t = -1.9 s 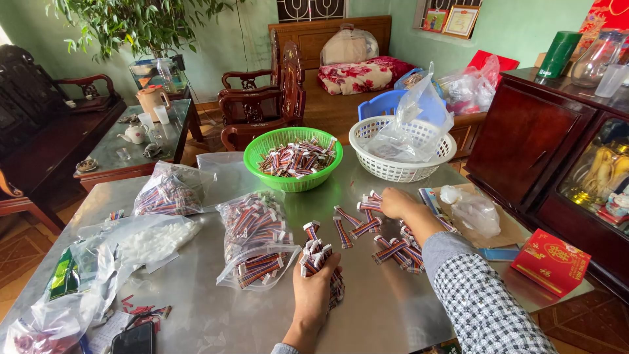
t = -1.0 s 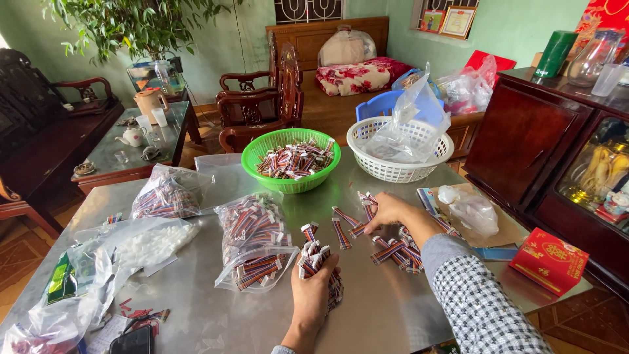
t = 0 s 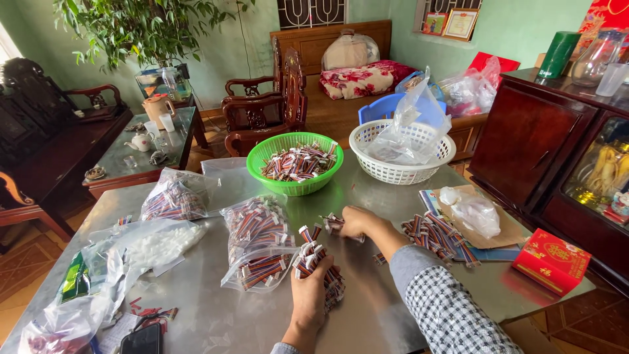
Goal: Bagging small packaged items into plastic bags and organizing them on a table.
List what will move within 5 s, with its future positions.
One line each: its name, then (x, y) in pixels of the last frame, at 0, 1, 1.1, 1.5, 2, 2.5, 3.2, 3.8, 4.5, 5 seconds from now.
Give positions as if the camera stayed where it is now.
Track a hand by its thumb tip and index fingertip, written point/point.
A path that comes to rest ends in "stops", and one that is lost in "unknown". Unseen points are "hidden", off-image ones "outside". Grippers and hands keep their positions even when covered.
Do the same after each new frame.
large bunch of wire connectors: (316, 264) (311, 279) (311, 279) (310, 280) (314, 252) (328, 252) (345, 239) (357, 262) (358, 245) (357, 243)
left hand: (330, 257)/(326, 259) (326, 270)/(324, 270) (326, 271)/(323, 270) (325, 272)/(323, 272) (331, 254)/(316, 243) (316, 250)/(322, 240) (317, 234)/(335, 227) (357, 220)/(350, 218) (357, 285)/(339, 276) (349, 280)/(335, 276)
right hand: (343, 235)/(351, 231) (314, 248)/(335, 226) (316, 249)/(341, 228) (344, 238)/(343, 232) (331, 253)/(323, 232) (325, 262)/(314, 248) (330, 243)/(325, 238) (336, 249)/(335, 239) (345, 237)/(344, 234) (342, 239)/(345, 233)

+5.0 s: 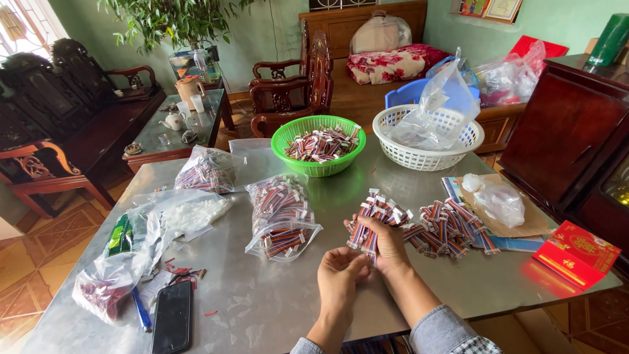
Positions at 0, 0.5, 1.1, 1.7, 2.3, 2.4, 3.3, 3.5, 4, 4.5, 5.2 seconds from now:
clear zip bag of wire connectors: (281, 217) (281, 217) (292, 214) (293, 210) (303, 221) (304, 221) (291, 218) (288, 216) (286, 215) (289, 214) (325, 222)
large bunch of wire connectors: (374, 222) (379, 223) (338, 269) (347, 264) (344, 233) (343, 229) (344, 223) (341, 221) hidden hidden hidden
left hand: (364, 256)/(351, 252) (355, 272)/(351, 262) (305, 216)/(295, 218) (325, 211)/(313, 221) (320, 258)/(317, 256) (329, 261)/(325, 256) (342, 241)/(330, 225) (332, 238)/(325, 220) (322, 241)/(323, 221) (318, 234)/(320, 219) (297, 161)/(292, 156)
right hand: (359, 217)/(363, 213) (363, 218)/(366, 216) (314, 266)/(303, 255) (323, 262)/(321, 268) (330, 222)/(332, 225) (330, 215)/(334, 221) (344, 205)/(335, 220) (349, 211)/(332, 219) (357, 205)/(337, 230) (344, 224)/(341, 241) (352, 157)/(353, 169)

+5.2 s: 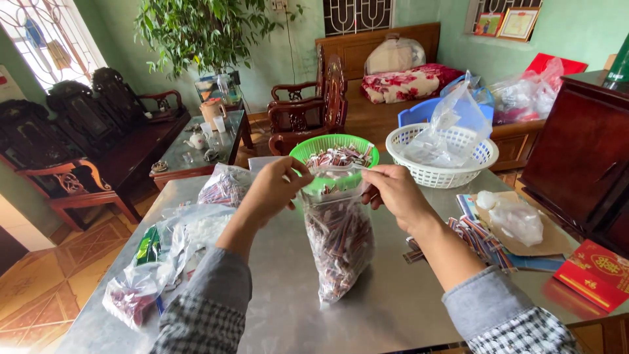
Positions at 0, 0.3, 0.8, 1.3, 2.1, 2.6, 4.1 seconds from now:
clear zip bag of wire connectors: (337, 238) (343, 240) (339, 242) (341, 245) (335, 250) (293, 260) (304, 225)
left hand: (311, 180)/(306, 175) (318, 192)/(299, 200) (320, 211)/(307, 204) (344, 199)/(315, 183) (310, 225)/(317, 216) (265, 250)/(251, 222) (294, 227)/(295, 229)
right hand: (363, 176)/(363, 187) (369, 181)/(372, 199) (359, 184)/(364, 205) (362, 187)/(365, 206) (377, 190)/(359, 210) (336, 241)/(342, 246) (368, 278)/(364, 270)

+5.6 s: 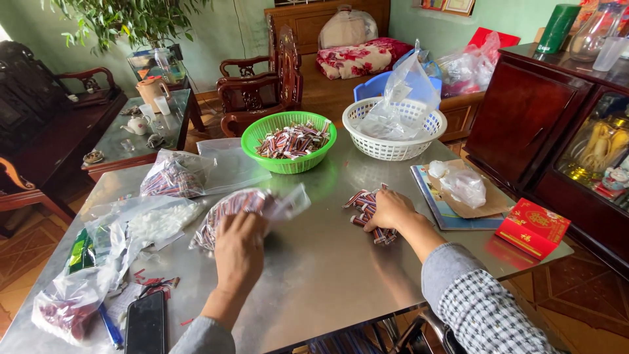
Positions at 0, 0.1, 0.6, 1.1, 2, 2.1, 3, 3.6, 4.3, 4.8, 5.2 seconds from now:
clear zip bag of wire connectors: (244, 211) (248, 201) (259, 224) (266, 224) (260, 233) (264, 236) (298, 218) (307, 211) (313, 217) (318, 228) (318, 239)
heap of wire connectors: (374, 213) (372, 216) (361, 205) (365, 206) (384, 203) (385, 203) (355, 150) (331, 138) (314, 83) (296, 127) (323, 199)
left hand: (260, 224)/(262, 232) (242, 209)/(246, 214) (204, 186)/(228, 198) (239, 183)/(237, 198) (239, 181)/(237, 182) (244, 183)/(241, 185) (313, 164)/(314, 164) (296, 156)/(312, 154) (296, 166)/(298, 164) (291, 177)/(294, 176) (287, 183)/(291, 183)
right hand: (363, 233)/(380, 205) (364, 231)/(382, 201) (370, 217)/(375, 201) (379, 215)/(378, 201) (360, 211)/(370, 205) (361, 208)/(370, 205) (330, 157)/(344, 170) (327, 160)/(338, 165) (292, 112)/(306, 125) (276, 143)/(293, 152) (315, 206)/(320, 196)

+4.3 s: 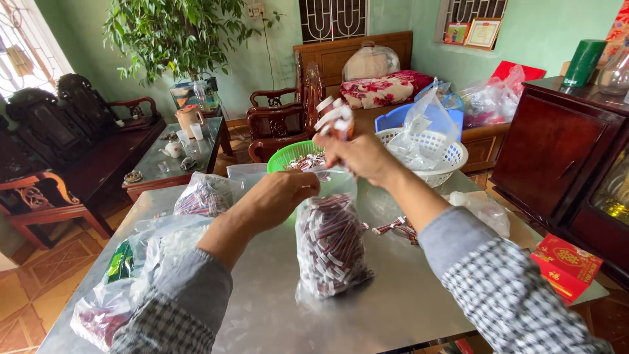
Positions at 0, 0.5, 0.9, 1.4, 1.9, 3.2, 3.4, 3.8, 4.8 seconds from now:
clear zip bag of wire connectors: (330, 239) (335, 249) (335, 260) (315, 264) (289, 252) (282, 258) (280, 240) (269, 259) (281, 277)
heap of wire connectors: (334, 121) (317, 156) (337, 221) hidden hidden hidden hidden hidden hidden
handful of wire connectors: (398, 229) (398, 229) (398, 229) (398, 229) (398, 229) (418, 234) (412, 234) (408, 228) (393, 222)
left hand: (316, 191)/(319, 189) (311, 200)/(314, 200) (308, 206)/(311, 206) (286, 212)/(289, 211) (256, 232)/(264, 232) (259, 201)/(262, 201) (246, 192)/(250, 191) (227, 225)/(234, 221) (239, 231)/(247, 228)
right hand: (314, 143)/(327, 154) (299, 169)/(314, 178) (332, 229)/(338, 219) (331, 194)/(341, 201) (367, 227)/(349, 223) (427, 258)/(443, 240) (431, 250)/(438, 246) (419, 216)/(435, 217) (400, 226)/(408, 235)

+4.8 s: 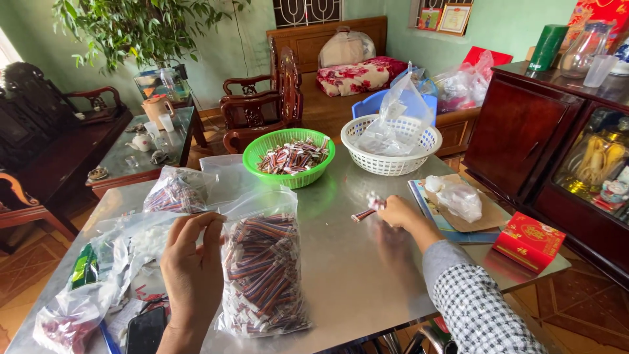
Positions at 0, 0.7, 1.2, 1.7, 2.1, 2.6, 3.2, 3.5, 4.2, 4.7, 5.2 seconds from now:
clear zip bag of wire connectors: (261, 267) (263, 269) (262, 276) (270, 279) (270, 284) (274, 282) (273, 282) (273, 283) (268, 284) (291, 252) (302, 251)
handful of wire connectors: (372, 206) (369, 207) (352, 164) (238, 215) (238, 223) (248, 232) (243, 232) (245, 231) hidden hidden hidden
left hand: (214, 223)/(223, 219) (216, 221)/(225, 219) (220, 224)/(231, 221) (229, 222)/(240, 219) (234, 221)/(241, 219) (238, 219)/(246, 217) (235, 221)/(242, 218) (233, 225)/(236, 219) (223, 230)/(226, 224) (254, 227)/(252, 223) (268, 230)/(262, 222)
right hand: (380, 211)/(388, 219) (373, 218)/(375, 212) (351, 172)/(352, 174) (278, 210)/(273, 216) (284, 218)/(276, 219) (298, 219)/(297, 216) (275, 226)/(283, 222) (272, 206)/(270, 209) (293, 196)/(308, 198) (308, 177)/(311, 184) (314, 177)/(322, 182)

